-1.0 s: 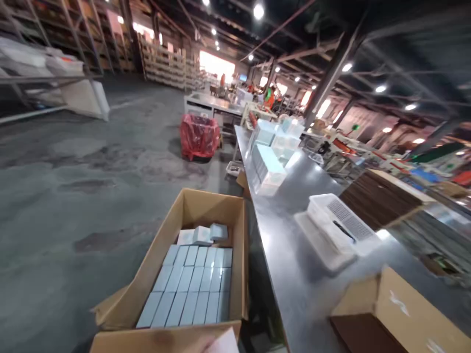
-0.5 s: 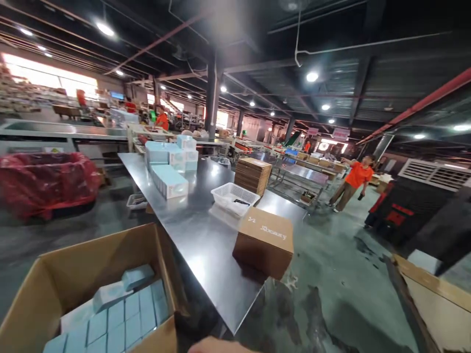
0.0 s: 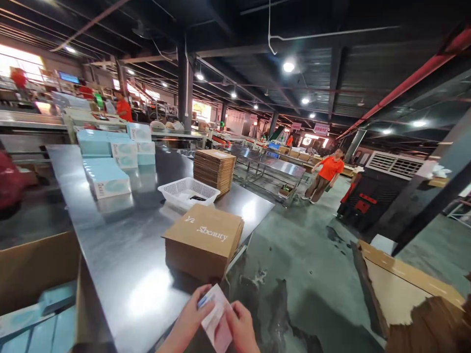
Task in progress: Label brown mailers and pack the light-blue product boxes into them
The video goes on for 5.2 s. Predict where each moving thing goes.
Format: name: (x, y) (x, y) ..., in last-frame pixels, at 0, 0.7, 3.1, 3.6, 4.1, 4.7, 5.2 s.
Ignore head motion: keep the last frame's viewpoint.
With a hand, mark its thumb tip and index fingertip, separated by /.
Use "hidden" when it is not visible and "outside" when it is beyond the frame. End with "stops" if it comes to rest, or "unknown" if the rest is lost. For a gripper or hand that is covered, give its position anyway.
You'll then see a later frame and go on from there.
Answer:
stack of white shipping labels: (216, 317) (275, 232) hidden (235, 200) (237, 199) (230, 201) (231, 196)
right hand: (222, 309)/(226, 322) (280, 231)/(280, 230) unknown

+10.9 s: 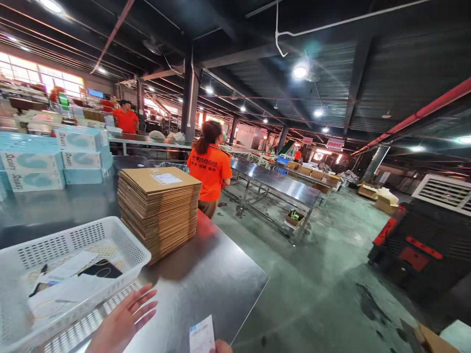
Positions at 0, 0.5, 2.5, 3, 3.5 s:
stack of white shipping labels: hidden (202, 350) (253, 235) (225, 297) (229, 299)
left hand: (140, 295)/(149, 285) (142, 294)/(150, 287) (156, 296)/(157, 295) (157, 297)/(157, 297) (160, 302)/(160, 297)

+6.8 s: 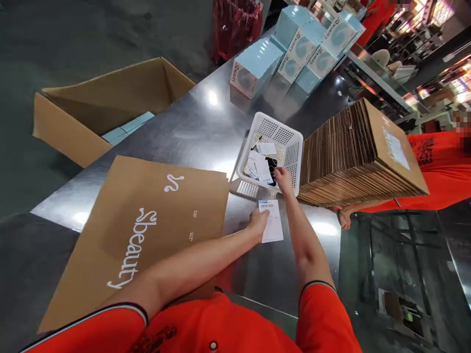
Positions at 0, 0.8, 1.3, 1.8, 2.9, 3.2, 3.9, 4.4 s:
stack of white shipping labels: (270, 221) hidden hidden hidden (272, 221) (273, 221) (277, 217) (279, 214)
white paper slip bundle: (258, 168) (255, 165) (255, 165) (259, 156) (256, 166) stops
right hand: (276, 169)/(273, 170) (254, 177)/(263, 167) (269, 162)/(269, 161) (273, 161)/(266, 156) (273, 163)/(271, 162) (255, 164)/(257, 166) (296, 184)/(293, 187) (285, 223)/(287, 222)

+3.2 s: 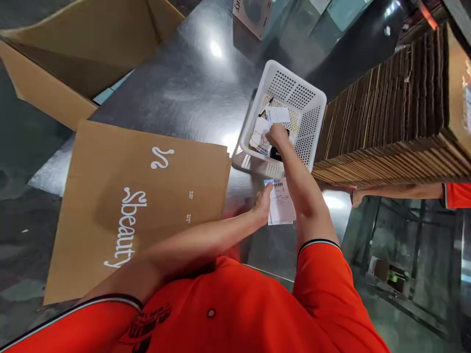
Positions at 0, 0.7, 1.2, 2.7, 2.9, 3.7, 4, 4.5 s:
stack of white shipping labels: (280, 202) (284, 198) (287, 195) outside outside outside outside outside
right hand: (263, 135)/(264, 137) (311, 161)/(306, 164) (293, 205)/(295, 203) outside outside outside outside outside

